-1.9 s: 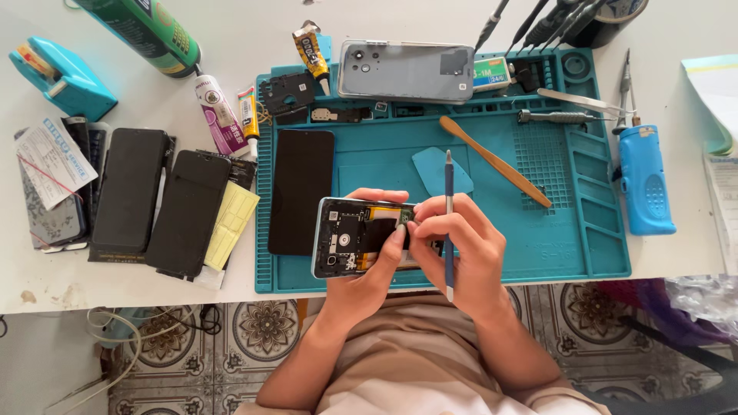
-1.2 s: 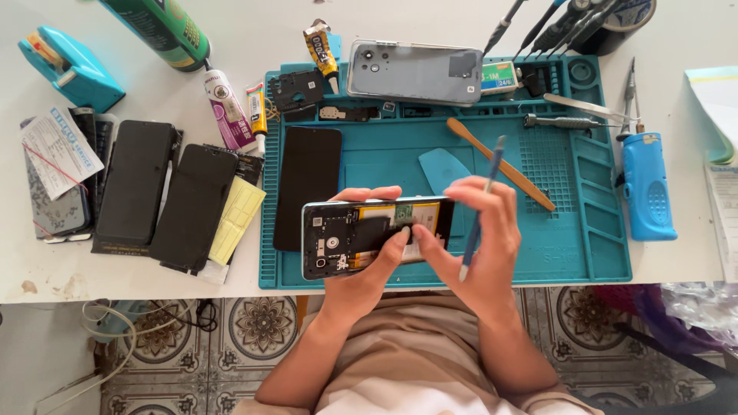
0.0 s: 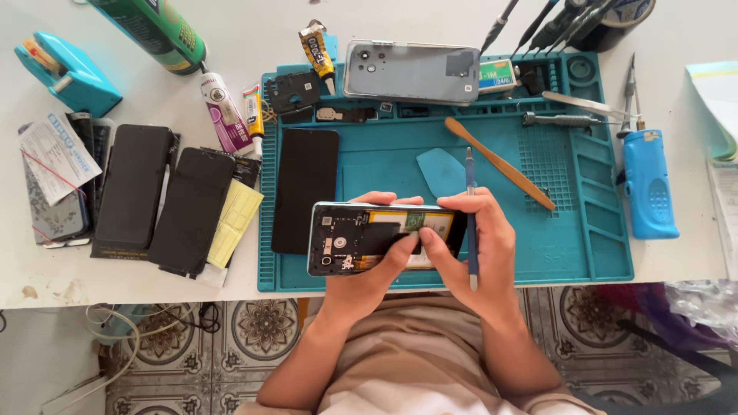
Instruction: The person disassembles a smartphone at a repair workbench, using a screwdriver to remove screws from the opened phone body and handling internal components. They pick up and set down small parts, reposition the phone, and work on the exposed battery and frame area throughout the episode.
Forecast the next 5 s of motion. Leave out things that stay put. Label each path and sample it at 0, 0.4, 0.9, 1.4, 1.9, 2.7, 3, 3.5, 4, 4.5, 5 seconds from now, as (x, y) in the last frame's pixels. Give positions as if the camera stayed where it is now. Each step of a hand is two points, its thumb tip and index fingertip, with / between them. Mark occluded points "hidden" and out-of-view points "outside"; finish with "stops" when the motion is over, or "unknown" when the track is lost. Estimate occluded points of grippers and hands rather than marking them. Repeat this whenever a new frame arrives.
opened smartphone with exposed battery: (385, 239) (392, 240) (393, 244) (387, 237) (387, 237) (380, 238) (366, 236) (365, 238) (363, 235) (342, 217) (313, 230)
blue pen-shaped pry tool: (472, 218) (474, 217) (471, 216) (466, 216) (465, 218) (454, 220) (445, 221) (444, 222) (441, 218) (475, 201) (423, 189)
left hand: (410, 239)/(391, 197) (421, 251)/(401, 198) (426, 271)/(407, 202) (407, 247)/(398, 195) (398, 238)/(394, 195) (392, 236)/(389, 196) (375, 227)/(372, 196) (384, 228)/(370, 200) (382, 230)/(368, 196) (343, 227)/(318, 182) (311, 244)/(280, 192)
right hand: (424, 227)/(445, 205) (429, 221)/(447, 202) (418, 227)/(445, 208) (417, 223)/(436, 207) (432, 215)/(433, 207) (413, 235)/(421, 204) (397, 245)/(410, 202) (401, 245)/(410, 202) (387, 269)/(408, 198) (414, 216)/(451, 165) (426, 225)/(460, 163)

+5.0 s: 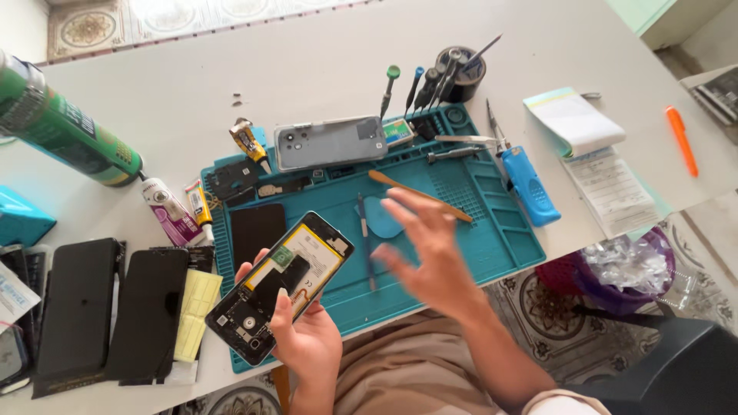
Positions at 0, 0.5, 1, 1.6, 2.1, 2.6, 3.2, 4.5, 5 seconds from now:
opened smartphone with exposed battery: (280, 287) (287, 286) (313, 287) (323, 287) (327, 278) (329, 277) (326, 286) (302, 269) (303, 272)
gray precision screwdriver: (457, 153) (457, 153) (455, 157) (484, 125) (517, 182) (501, 194) (489, 197) (421, 224) (423, 231)
bamboo toothbrush: (421, 195) (445, 165) stops
left hand: (282, 298)/(242, 263) (288, 293)/(258, 256) (306, 286)/(293, 248) (316, 287)/(304, 245) (318, 281)/(310, 247) (321, 281)/(313, 250) (329, 280)/(322, 247) (312, 274)/(273, 238) (313, 277)/(276, 242)
right hand: (374, 256)/(385, 200) (468, 169)/(468, 164) (459, 156)/(457, 150) (475, 132)/(479, 120) (501, 195)/(533, 165) (482, 200)/(506, 170) (475, 199)/(504, 174) (411, 234)/(442, 189) (415, 235)/(452, 199)

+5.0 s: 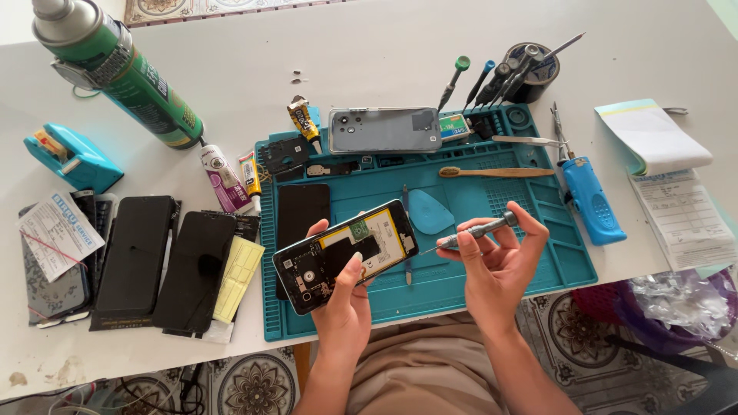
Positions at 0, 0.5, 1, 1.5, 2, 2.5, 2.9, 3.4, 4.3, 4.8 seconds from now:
opened smartphone with exposed battery: (346, 256) (346, 257) (348, 256) (348, 256) (348, 256) (350, 255) (349, 255) (348, 256) (380, 142) (360, 152)
gray precision screwdriver: (473, 233) (468, 233) (461, 239) (474, 245) (474, 243) (458, 241) (444, 233) (448, 232) (450, 117) (425, 165)
left hand: (356, 262)/(323, 222) (354, 262)/(324, 222) (362, 264)/(329, 222) (358, 263)/(327, 221) (358, 263)/(327, 221) (364, 263)/(334, 222) (368, 260)/(335, 222) (369, 262)/(333, 224) (330, 80)/(377, 97) (320, 73)/(383, 74)
right hand: (464, 235)/(509, 204) (460, 233)/(502, 205) (442, 246)/(494, 216) (460, 248)/(518, 224) (459, 246)/(513, 221) (445, 250)/(489, 224) (441, 245)/(471, 213) (441, 243)/(475, 208) (444, 116)/(463, 76) (411, 162)/(451, 157)

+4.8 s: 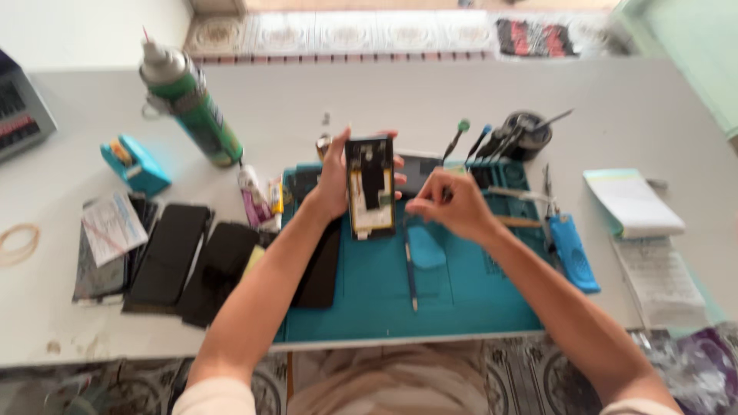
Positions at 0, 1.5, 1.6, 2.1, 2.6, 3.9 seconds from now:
opened smartphone with exposed battery: (371, 188) (389, 225) stops
gray precision screwdriver: (424, 205) (450, 187) (449, 188) (445, 192) stops
left hand: (347, 123)/(398, 129) (409, 171)/(419, 177) (414, 176)/(421, 178) (414, 179)/(414, 183) (406, 166)/(406, 182) (411, 170)/(407, 181)
right hand: (413, 201)/(446, 201) (433, 185)/(431, 177) (431, 184)/(430, 177) (427, 189)/(425, 179) (430, 191)/(425, 176) (436, 199)/(431, 171)

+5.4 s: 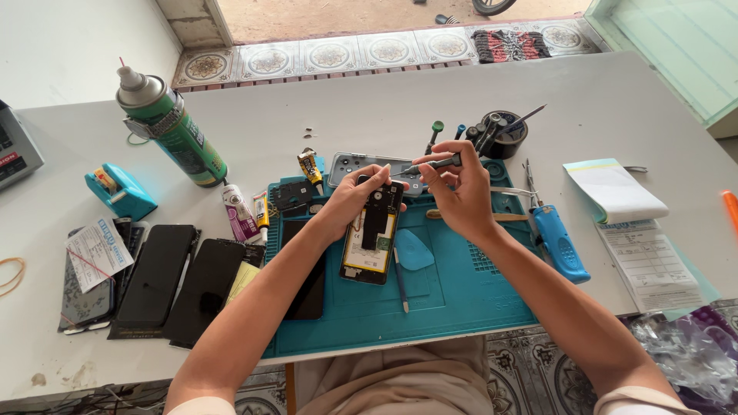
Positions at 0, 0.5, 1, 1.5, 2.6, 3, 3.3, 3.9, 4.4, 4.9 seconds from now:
gray precision screwdriver: (430, 165) (430, 165) (430, 166) (426, 166) (431, 176) (431, 176) (432, 176) (427, 179) (422, 183) (422, 182)
left hand: (385, 167)/(388, 182) (385, 169)/(389, 183) (385, 168)/(390, 182) (385, 168)/(388, 183) (377, 159)/(398, 182) stops
right hand: (423, 167)/(434, 152) (422, 167)/(433, 152) (421, 169)/(432, 154) (420, 171)/(430, 154) (421, 177)/(428, 153) (420, 180)/(426, 155) (420, 180)/(426, 155) (412, 186)/(419, 169) (421, 194)/(415, 170) (416, 192)/(416, 171)

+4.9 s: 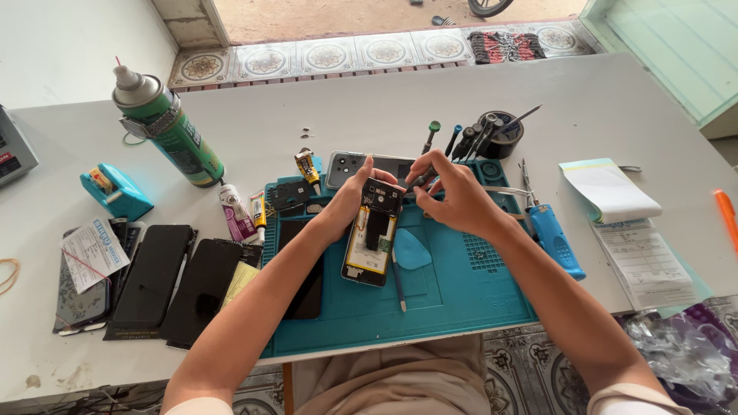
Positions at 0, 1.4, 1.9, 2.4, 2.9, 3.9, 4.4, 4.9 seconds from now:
right hand: (413, 191)/(413, 171) (418, 195)/(410, 171) (411, 187)/(427, 176) (411, 192)/(415, 159) (411, 189)/(414, 167) (412, 191)/(420, 176) (411, 188)/(418, 175) (415, 186)/(423, 171)

